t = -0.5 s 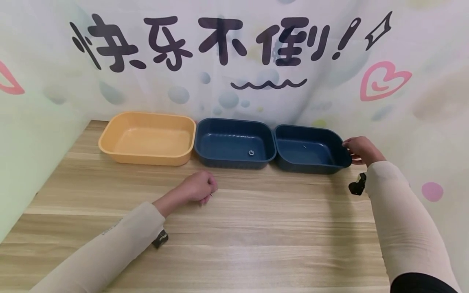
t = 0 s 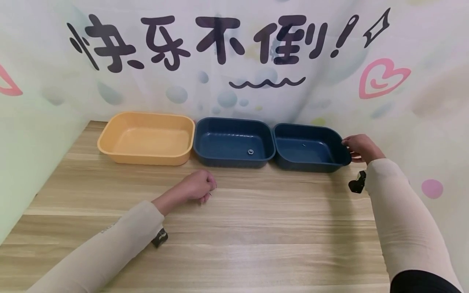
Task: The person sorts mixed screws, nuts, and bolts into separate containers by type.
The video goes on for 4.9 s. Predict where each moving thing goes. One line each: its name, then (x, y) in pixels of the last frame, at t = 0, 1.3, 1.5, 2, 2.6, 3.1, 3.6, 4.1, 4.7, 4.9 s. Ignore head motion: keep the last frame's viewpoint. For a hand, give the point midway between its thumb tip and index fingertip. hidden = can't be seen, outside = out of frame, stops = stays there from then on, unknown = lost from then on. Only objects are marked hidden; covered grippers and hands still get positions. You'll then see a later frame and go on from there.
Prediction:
small dark screw: hidden (243, 165) (253, 159) hidden hidden hidden hidden hidden (302, 160) (302, 160)
left hand: (214, 187) (245, 165) (253, 159) (274, 150) (282, 150) (285, 152) (281, 152) (277, 150) (269, 152) (264, 155)

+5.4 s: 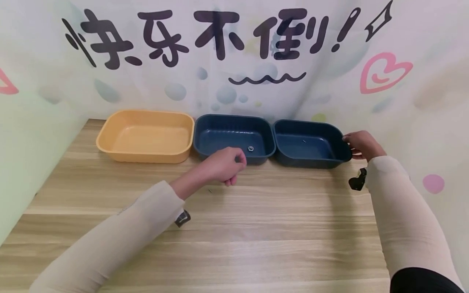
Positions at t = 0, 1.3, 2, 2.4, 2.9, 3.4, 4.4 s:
small metal screw: (210, 191) (209, 193) (209, 193) (210, 192) (225, 180) (257, 160) (288, 145)
left hand: (244, 167) (209, 193) (209, 193) (211, 194) (224, 181) (257, 160) (285, 145)

